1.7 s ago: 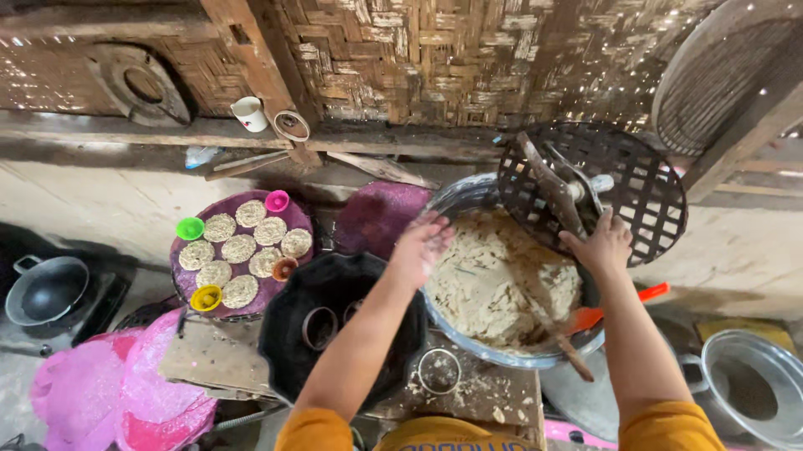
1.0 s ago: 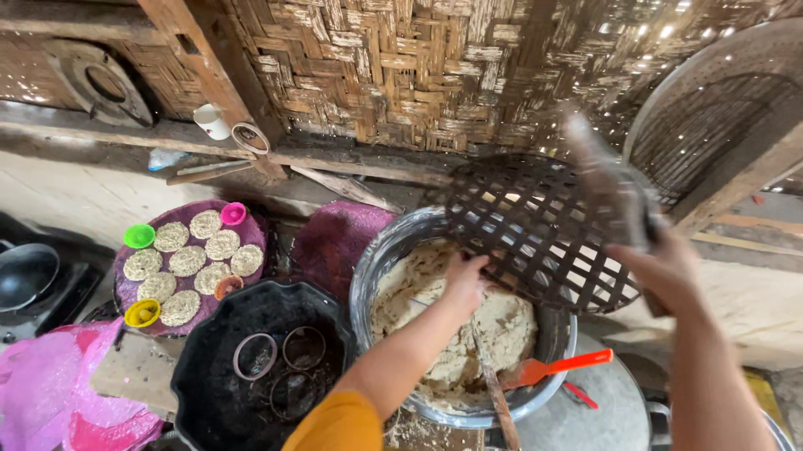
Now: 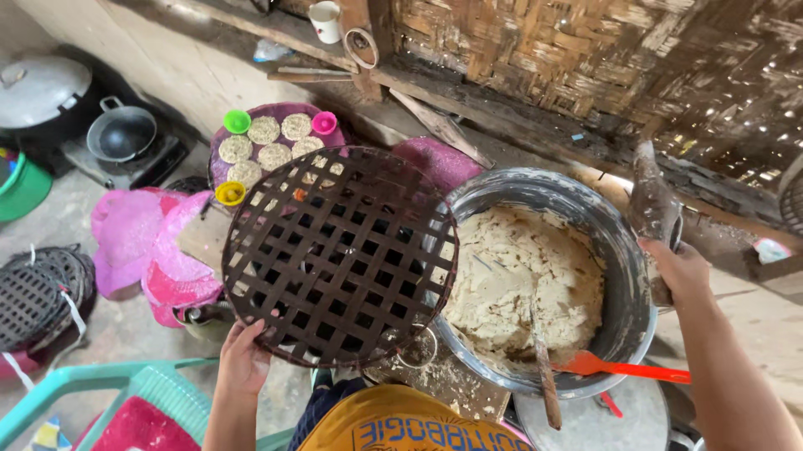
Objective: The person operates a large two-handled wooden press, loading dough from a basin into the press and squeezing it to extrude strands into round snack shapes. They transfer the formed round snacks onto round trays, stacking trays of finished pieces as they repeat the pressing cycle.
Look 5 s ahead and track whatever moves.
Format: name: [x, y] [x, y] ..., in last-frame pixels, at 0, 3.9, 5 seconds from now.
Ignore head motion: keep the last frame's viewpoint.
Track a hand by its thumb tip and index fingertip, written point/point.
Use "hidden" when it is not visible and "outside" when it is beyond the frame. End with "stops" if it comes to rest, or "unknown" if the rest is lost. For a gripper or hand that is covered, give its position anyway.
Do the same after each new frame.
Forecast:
round purple-pink mesh liner: hidden [21, 157] [300, 230]
left hand: [260, 313]/[260, 301] [34, 167]/[27, 153] unknown
right hand: [637, 235]/[648, 245] [344, 266]/[355, 226] [384, 262]/[391, 231]

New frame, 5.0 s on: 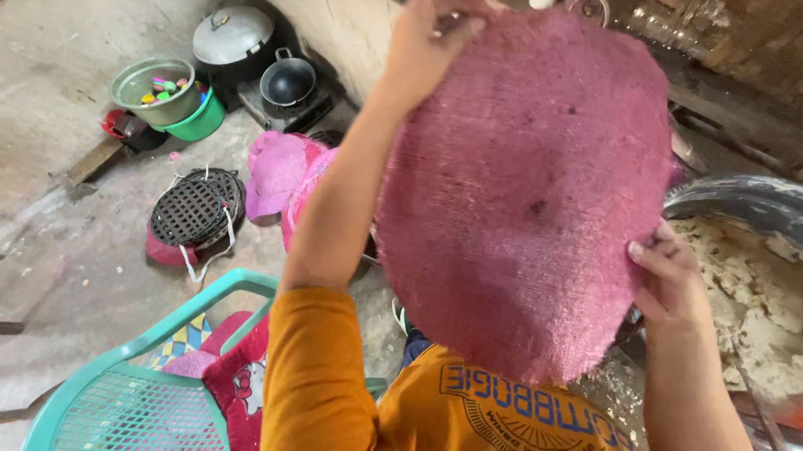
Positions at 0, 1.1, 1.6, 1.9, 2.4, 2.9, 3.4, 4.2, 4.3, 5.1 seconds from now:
dark woven lattice tray: hidden [539, 244] [544, 238] [548, 239] [551, 237] [537, 238] [539, 240] [548, 229] stops
wooden press plunger half: hidden hidden hidden hidden hidden outside outside hidden hidden [624, 251]
wooden press barrel half: hidden hidden hidden hidden hidden hidden outside hidden hidden [569, 266]
round purple-pink mesh liner: [524, 194] [531, 243] [535, 236] [538, 237] [540, 236] [531, 233] [534, 235] [538, 228] stops
white ring mold: hidden hidden hidden [637, 396] [522, 303] stops
right hand: [631, 247]/[632, 216] [633, 360]/[638, 368] [564, 357]/[567, 352] [641, 432]/[641, 413] [566, 347]/[542, 326] outside outside unknown

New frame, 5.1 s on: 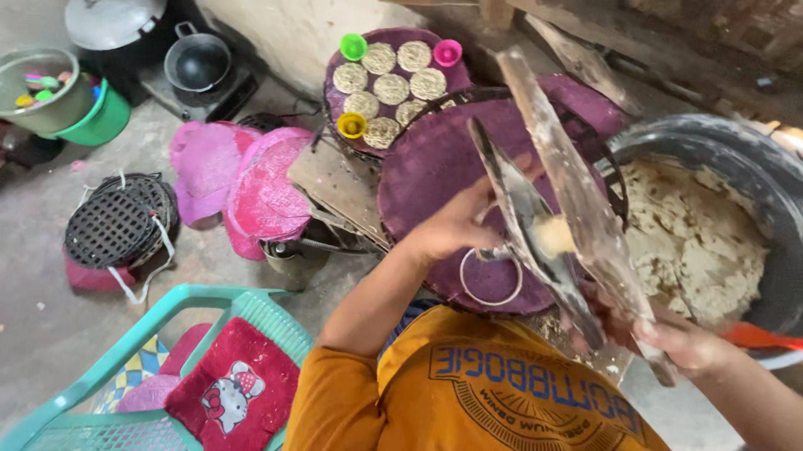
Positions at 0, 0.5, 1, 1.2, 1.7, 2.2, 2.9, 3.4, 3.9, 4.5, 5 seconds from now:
wooden press plunger half: [583, 213] [580, 243] [544, 241] [552, 233] [545, 267] [575, 254] [372, 234] [384, 237] [385, 232] [414, 217] [498, 202]
wooden press barrel half: [532, 236] [540, 266] [512, 258] [519, 252] [512, 275] [541, 267] [417, 259] [428, 266] [403, 248] [375, 228] [475, 223]
white ring mold: [491, 276] [491, 276] [491, 276] [491, 276] [491, 276] [491, 276] [493, 277] [496, 278] [456, 240] stops
left hand: [503, 234]/[526, 153] [436, 130]/[492, 111] [412, 123]/[458, 102] [427, 115]/[475, 97] [436, 144]/[478, 137] [444, 146]/[491, 132] [418, 225]/[407, 194] [427, 228]/[415, 195] [427, 230]/[413, 193] [432, 230]/[418, 195] [357, 96]/[413, 82]
right hand: [643, 326]/[574, 290] [642, 278]/[611, 312] [604, 284]/[590, 312] [617, 283]/[608, 307] [606, 321]/[598, 338] [643, 313]/[634, 324] [519, 263]/[529, 262] [522, 268]/[534, 268] [485, 229]/[496, 230] [488, 234]/[476, 229] [570, 233]/[543, 265]

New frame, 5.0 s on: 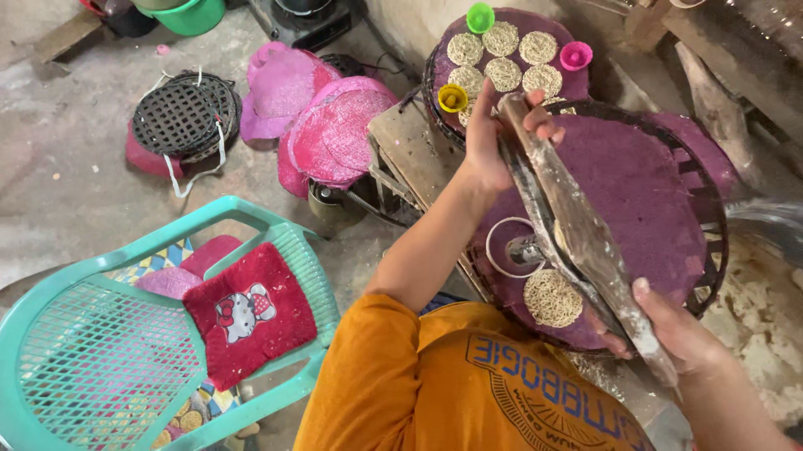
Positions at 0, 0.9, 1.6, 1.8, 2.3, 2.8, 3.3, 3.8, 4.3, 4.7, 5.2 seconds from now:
wooden press plunger half: [583, 232] outside outside outside [759, 275] [735, 309] [724, 376] [728, 400] [726, 371] [711, 387] [699, 358]
wooden press barrel half: [550, 244] [790, 303] [708, 182] [672, 167] [607, 152] [620, 190] [725, 316] [746, 340] [733, 300] [739, 324] [725, 266]
wooden dough spatula: [746, 437] [746, 437] [697, 391] [694, 406] [723, 398] [716, 377] outside outside outside outside outside
left hand: [482, 75]/[553, 80] [724, 285]/[734, 273] [762, 231]/[793, 180] [715, 211]/[739, 169] [645, 197]/[656, 172] [663, 244]/[685, 201] [698, 341]/[745, 296] [723, 351]/[755, 336] [719, 304]/[748, 279] [722, 321]/[733, 299] [755, 277]/[775, 279]
right hand: [644, 289]/[597, 308] outside [676, 385]/[713, 375] [713, 414]/[727, 408] [741, 398]/[738, 400] [716, 393]/[719, 380] outside outside outside outside outside

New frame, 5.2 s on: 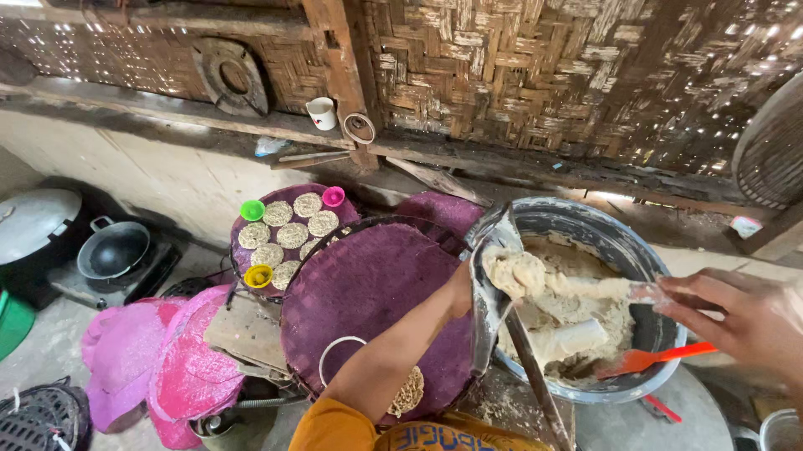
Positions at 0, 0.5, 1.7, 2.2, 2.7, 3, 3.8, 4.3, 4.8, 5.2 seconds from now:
wooden press plunger half: [533, 347] [557, 353] [551, 330] [559, 327] [470, 314] [464, 314] [443, 283] [400, 313] [396, 311] [423, 303]
wooden press barrel half: [494, 276] [527, 299] [515, 262] [525, 263] [372, 250] [367, 302] [370, 323] [388, 341] [368, 361] [404, 343]
wooden dough spatula: [627, 291] [606, 291] [590, 303] [591, 301] [572, 329] [557, 351] hidden hidden hidden hidden
left hand: [509, 272]/[523, 264] [520, 313]/[520, 290] [524, 264]/[514, 243] [525, 268]/[519, 252] [414, 273]/[411, 251] [374, 288]/[389, 266] [385, 338]/[381, 307] [398, 359]/[391, 322] [258, 327]/[277, 245] [257, 284]/[297, 241]
right hand: [662, 306]/[670, 285] [638, 309]/[630, 288] [601, 320]/[612, 313] [603, 316]/[614, 309] [578, 314]/[558, 303] [510, 326]/[449, 319] [443, 320]/[441, 239] [421, 376]/[401, 307] [481, 332]/[450, 345] [484, 311]/[488, 338]

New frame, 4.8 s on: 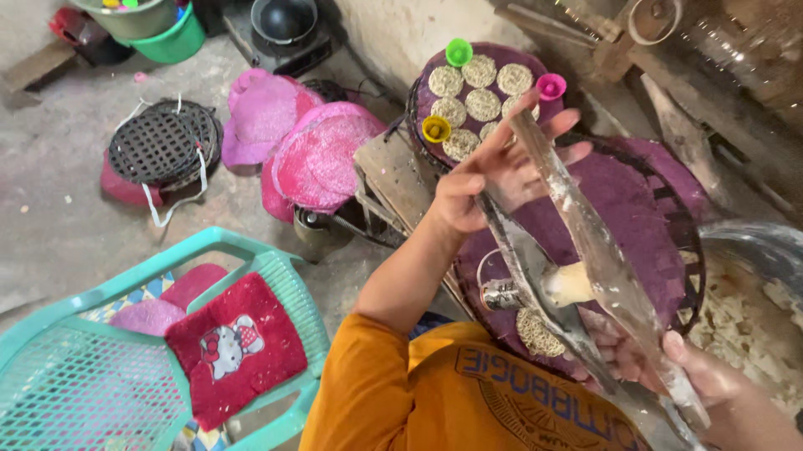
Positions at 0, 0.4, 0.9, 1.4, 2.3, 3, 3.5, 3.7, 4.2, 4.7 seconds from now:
wooden press plunger half: [606, 266] [607, 264] [563, 242] [572, 283] [592, 223] [412, 226] [413, 221] [412, 219] [480, 195] [561, 198]
wooden press barrel half: [537, 288] [555, 285] [527, 256] [534, 281] [554, 239] [371, 166] [371, 165] [369, 165] [448, 208] [533, 216]
white ring mold: [506, 277] [506, 277] [506, 277] [506, 277] [506, 277] [503, 286] [503, 243] [496, 226] [499, 224] [502, 223]
left hand: [480, 197]/[536, 115] [465, 141]/[524, 117] [439, 122]/[496, 91] [457, 151]/[511, 136] [553, 259]/[557, 207] [435, 255]/[426, 206] [441, 249]/[430, 206] [437, 249]/[425, 200] [475, 227]/[468, 187] [445, 66]/[506, 59]
right hand: [674, 343]/[600, 318] [653, 310]/[623, 330] [607, 295]/[593, 296] [622, 338]/[607, 333] [639, 303]/[599, 269] [529, 274]/[538, 275] [533, 236]/[541, 237] [524, 218]/[532, 219] [544, 232]/[521, 251] [614, 235]/[577, 258]

